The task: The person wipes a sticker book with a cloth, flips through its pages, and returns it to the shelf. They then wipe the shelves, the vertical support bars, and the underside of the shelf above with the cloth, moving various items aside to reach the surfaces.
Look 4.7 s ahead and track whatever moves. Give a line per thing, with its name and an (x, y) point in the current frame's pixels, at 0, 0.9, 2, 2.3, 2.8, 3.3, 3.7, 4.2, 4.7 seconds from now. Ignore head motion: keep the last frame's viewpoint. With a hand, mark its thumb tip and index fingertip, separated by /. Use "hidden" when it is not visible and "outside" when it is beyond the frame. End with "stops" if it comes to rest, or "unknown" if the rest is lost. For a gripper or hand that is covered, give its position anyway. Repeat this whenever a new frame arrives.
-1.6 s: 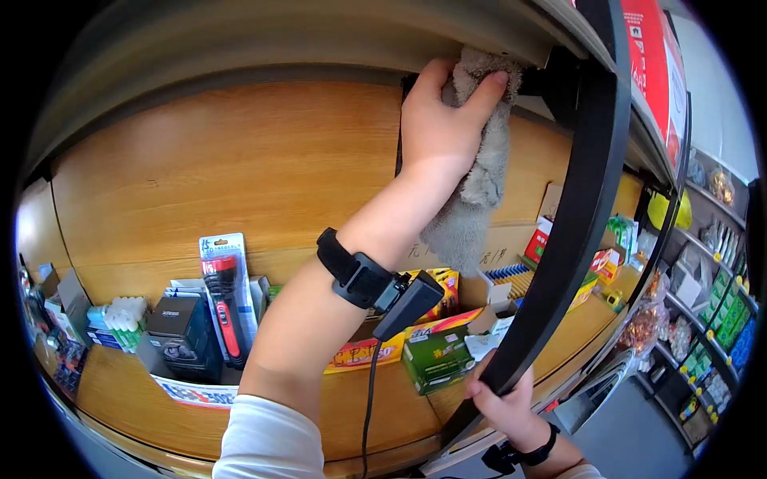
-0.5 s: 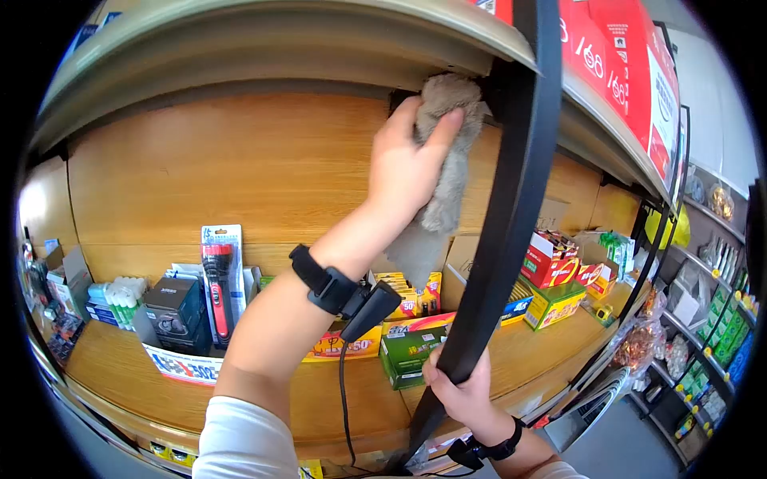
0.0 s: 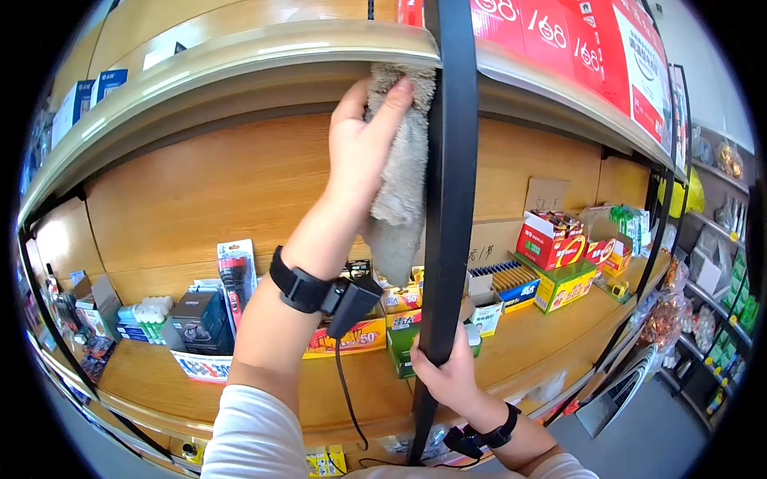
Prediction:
gray fuzzy cleaning cloth: (403, 168) (390, 228) (364, 152) (371, 142) (373, 157) (370, 156) (385, 169) (368, 175) (369, 168)
left hand: (407, 83)/(402, 81) (426, 122)/(425, 104) (361, 116)/(340, 109) (368, 116)/(351, 100) (373, 109)/(363, 106) (367, 110)/(364, 111) (365, 111)/(381, 114) (361, 137)/(343, 130) (373, 166)/(369, 147)

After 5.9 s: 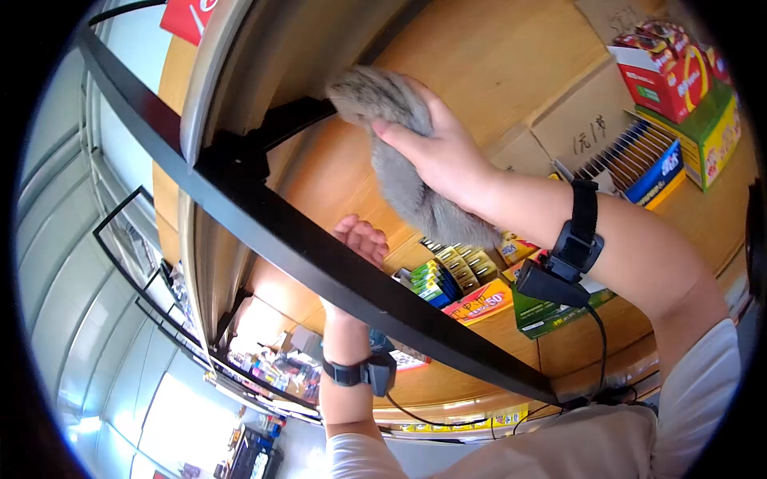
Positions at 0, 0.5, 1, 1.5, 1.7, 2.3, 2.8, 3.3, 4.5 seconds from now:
gray fuzzy cleaning cloth: (398, 153) (314, 119) (404, 147) (364, 103) (372, 103) (284, 186) (324, 196) (298, 143) hidden
left hand: (313, 240)/(352, 215) (414, 291)/(377, 275) (415, 293)/(367, 263) (419, 294)/(369, 272) (421, 298)/(371, 272) (359, 327)/(378, 280) (346, 344)/(391, 294) (455, 317)/(424, 302) (660, 356)/(619, 404)
right hand: (375, 127)/(388, 82) (332, 125)/(283, 110) (381, 115)/(382, 86) (381, 103)/(358, 88) (378, 106)/(362, 86) (290, 193)/(230, 140) (328, 195)/(268, 139) (343, 142)/(271, 130) unknown

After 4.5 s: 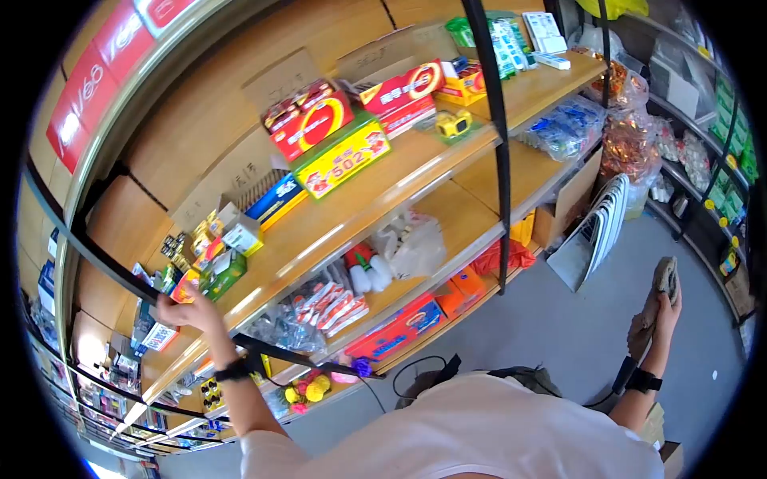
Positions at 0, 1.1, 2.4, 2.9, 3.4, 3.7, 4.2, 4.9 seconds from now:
gray fuzzy cleaning cloth: (654, 305) (654, 220) (507, 48) outside outside outside outside (503, 31)
left hand: (182, 283)/(162, 295) (388, 205)/(381, 194) (514, 50)/(479, 23) unknown
right hand: (662, 293)/(671, 274) (659, 214)/(662, 203) (499, 71)/(492, 49) (489, 79)/(480, 53) (488, 80)/(480, 53) (488, 82)/(480, 54) (489, 81)/(481, 52) (486, 83)/(476, 57)

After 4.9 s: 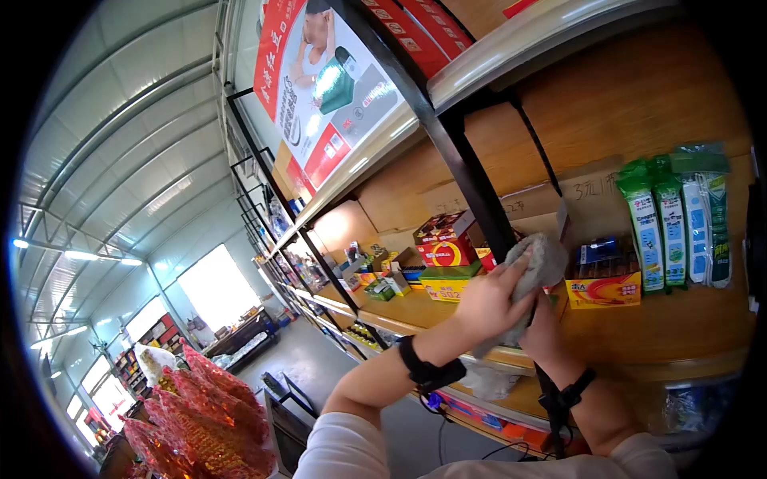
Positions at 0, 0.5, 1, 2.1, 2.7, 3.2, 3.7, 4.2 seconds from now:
gray fuzzy cleaning cloth: (527, 278) (378, 90) (393, 64) (457, 242) (484, 156) (483, 137) (518, 170) (519, 134)
left hand: (531, 290)/(526, 254) (377, 77)/(384, 47) (391, 57)/(387, 50) (463, 233)/(448, 195) (453, 124)/(448, 113) (463, 124)/(460, 114) (509, 157)/(510, 143) (494, 107)/(485, 97)
right hand: (514, 321)/(531, 282) (516, 321)/(535, 279) (516, 321)/(536, 281) (514, 320)/(534, 281) (519, 319)/(533, 294) (523, 318)/(532, 298) (526, 317)/(536, 301) (528, 319)/(541, 300)

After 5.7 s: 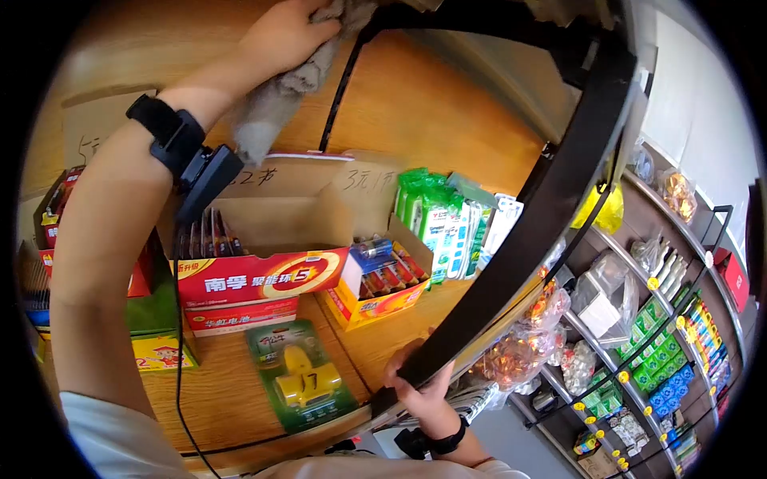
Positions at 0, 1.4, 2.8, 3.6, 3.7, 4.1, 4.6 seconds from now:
gray fuzzy cleaning cloth: (300, 78) (512, 135) (515, 314) (462, 413) (479, 382) (415, 415) (479, 476)
left hand: (331, 24)/(322, 8) (575, 65)/(551, 37) (571, 252)/(566, 198) (466, 399)/(503, 386) (487, 366)/(529, 332) (410, 424)/(428, 395) (481, 473)/(466, 454)
right hand: (393, 379)/(428, 334) (394, 379)/(426, 340) (422, 395)/(455, 352) (520, 387)/(519, 382) (525, 393)/(524, 389) (519, 435)/(518, 429) (513, 431)/(511, 421)

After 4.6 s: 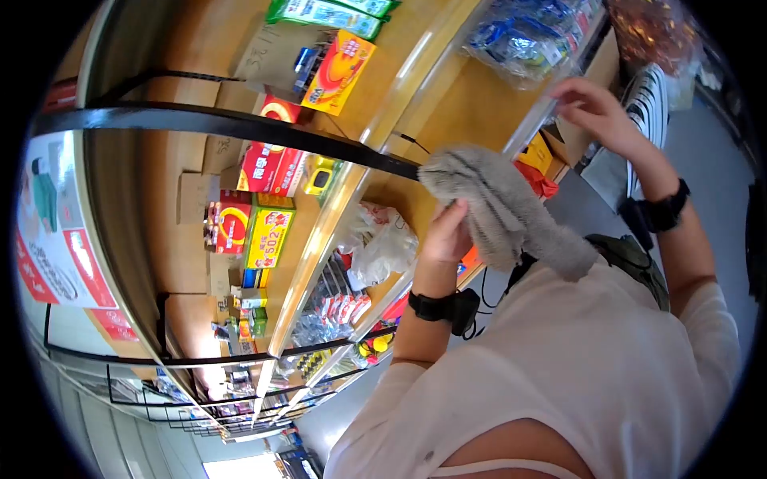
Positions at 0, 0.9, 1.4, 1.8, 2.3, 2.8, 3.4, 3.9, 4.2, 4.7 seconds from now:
gray fuzzy cleaning cloth: (497, 206) (390, 220) (222, 62) (142, 68) (136, 81) (129, 83) (183, 77) (175, 80) (182, 77) (169, 94)
left hand: (463, 201)/(471, 171) (388, 241)/(385, 235) (297, 140)/(274, 143) (302, 124)/(305, 128) (294, 121)/(299, 127) (292, 120)/(297, 128) (293, 119)/(296, 129) (289, 117)/(296, 126) (293, 124)/(294, 131) (298, 122)/(285, 132)
right hand: (565, 112)/(550, 95) (382, 226)/(375, 197) (229, 67)/(202, 56) (135, 78)/(115, 66) (147, 81)/(130, 82) (134, 81)/(121, 85) (165, 66)/(164, 69) (154, 84)/(150, 70) (156, 79)/(157, 72) (147, 94)/(154, 84)

